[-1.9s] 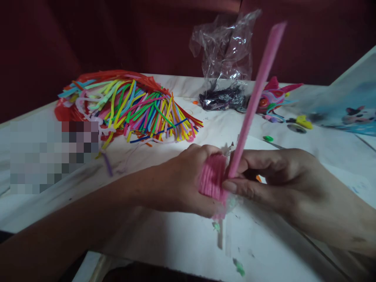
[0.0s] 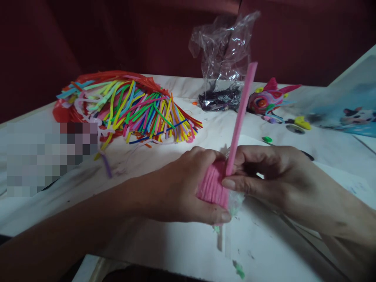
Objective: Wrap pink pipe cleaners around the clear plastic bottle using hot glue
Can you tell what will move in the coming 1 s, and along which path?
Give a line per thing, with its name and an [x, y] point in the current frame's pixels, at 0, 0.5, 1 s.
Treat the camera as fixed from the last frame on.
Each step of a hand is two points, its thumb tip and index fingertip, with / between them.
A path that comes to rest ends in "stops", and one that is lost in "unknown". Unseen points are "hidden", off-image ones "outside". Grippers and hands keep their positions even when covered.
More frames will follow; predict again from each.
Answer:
clear plastic bottle wrapped in pink: [219, 190] [222, 193] [221, 178]
pink pipe cleaner strip: [241, 121] [247, 133] [226, 132]
left hand: [234, 223]/[226, 178] [228, 223]/[222, 177] [223, 202]/[229, 153]
right hand: [216, 172]/[227, 179] [238, 172]/[238, 172] [244, 165]/[238, 153]

